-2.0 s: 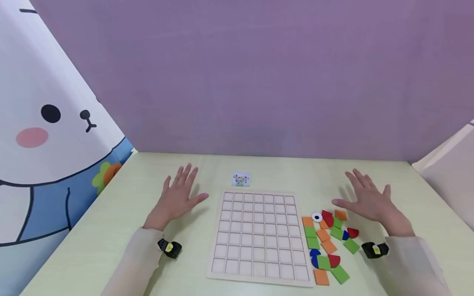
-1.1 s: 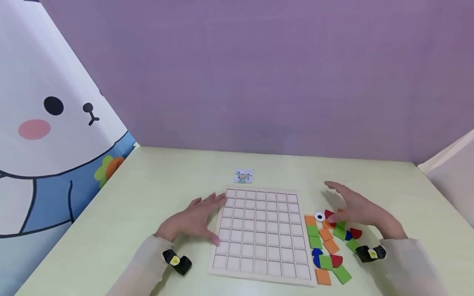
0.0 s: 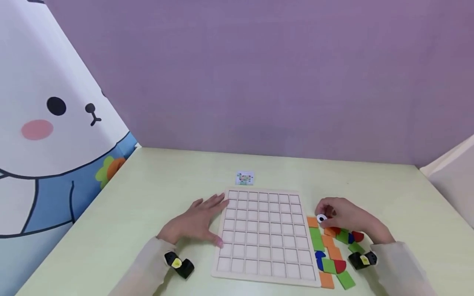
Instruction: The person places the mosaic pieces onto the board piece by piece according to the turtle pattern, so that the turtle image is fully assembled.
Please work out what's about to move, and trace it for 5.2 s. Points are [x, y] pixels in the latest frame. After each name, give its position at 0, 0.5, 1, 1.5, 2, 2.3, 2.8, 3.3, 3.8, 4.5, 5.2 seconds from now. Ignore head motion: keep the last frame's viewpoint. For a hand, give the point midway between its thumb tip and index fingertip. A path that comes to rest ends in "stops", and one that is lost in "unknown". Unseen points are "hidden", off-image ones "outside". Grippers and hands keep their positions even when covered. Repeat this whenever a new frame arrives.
white round eye piece: [321, 218] [320, 213] [318, 209] [305, 206] [292, 206] [280, 201] [261, 201] [245, 199] [238, 198] [233, 201] [234, 201]
right hand: [316, 220] [314, 216] [311, 212] [300, 208] [288, 209] [277, 203] [258, 203] [241, 201] [233, 200] stops

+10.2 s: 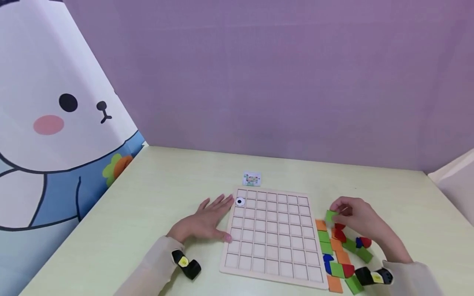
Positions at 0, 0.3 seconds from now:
green square tile: [331, 218] [318, 213]
right hand: [329, 217] [316, 212]

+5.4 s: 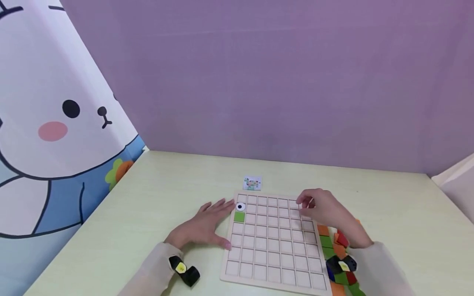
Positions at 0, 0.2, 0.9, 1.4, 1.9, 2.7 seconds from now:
right hand: [296, 210] [308, 212] [324, 229] [326, 239] [324, 234] [324, 247]

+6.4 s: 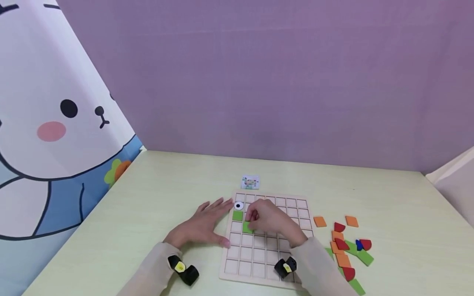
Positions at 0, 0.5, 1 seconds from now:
right hand: [246, 226] [251, 224] [283, 211]

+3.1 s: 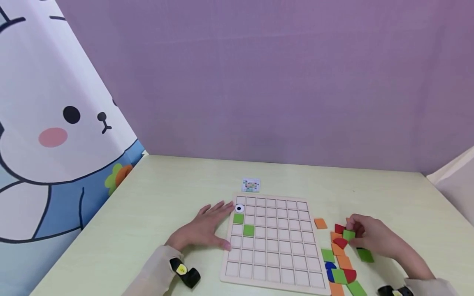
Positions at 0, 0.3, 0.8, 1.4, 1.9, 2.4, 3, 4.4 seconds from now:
green square tile: [349, 235] [343, 227] [320, 217] [284, 211] [262, 213] [252, 217] stops
right hand: [348, 238] [342, 230] [317, 218] [283, 211] [262, 212] [252, 216] [249, 218] [251, 214]

